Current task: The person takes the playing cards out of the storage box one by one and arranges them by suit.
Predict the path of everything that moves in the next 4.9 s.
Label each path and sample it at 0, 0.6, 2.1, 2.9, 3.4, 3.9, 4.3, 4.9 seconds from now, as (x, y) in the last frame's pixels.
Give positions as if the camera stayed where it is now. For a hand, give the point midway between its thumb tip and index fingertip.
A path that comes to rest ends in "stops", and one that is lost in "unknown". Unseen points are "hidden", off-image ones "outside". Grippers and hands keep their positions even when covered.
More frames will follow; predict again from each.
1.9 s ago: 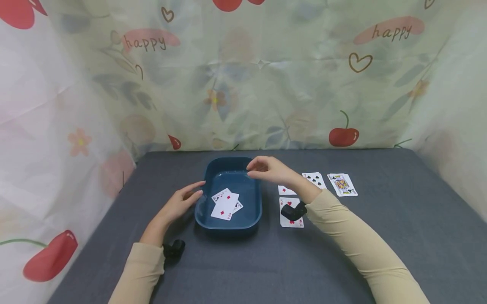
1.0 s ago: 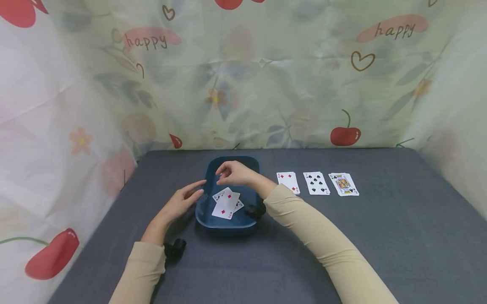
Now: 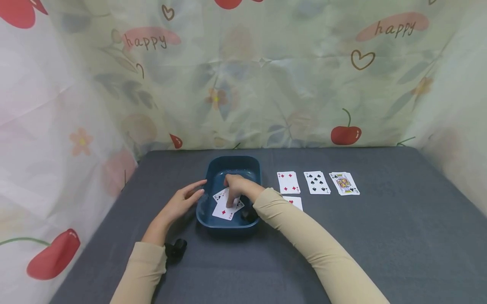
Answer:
two of diamonds playing card: (227, 205) (222, 195) (264, 174) (288, 174) (289, 178) (288, 181) stops
right hand: (226, 194) (223, 185) (264, 163) (289, 164) (290, 169) (290, 171) (289, 169) (277, 164)

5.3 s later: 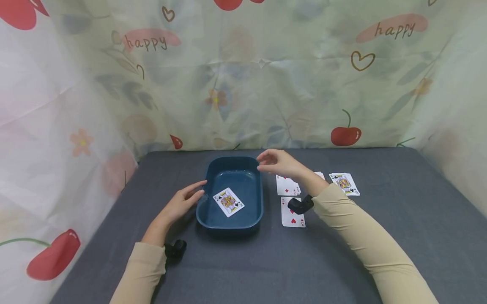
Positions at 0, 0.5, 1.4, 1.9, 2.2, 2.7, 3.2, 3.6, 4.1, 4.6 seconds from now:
jack of spades playing card: (229, 202) (229, 202) (229, 202) (229, 202) (228, 203) (224, 197) (226, 188) (237, 184) (263, 179) (290, 176)
right hand: (258, 164) (232, 171) (221, 183) (223, 192) (224, 193) (221, 186) (224, 177) (236, 172) (261, 167) (290, 166)

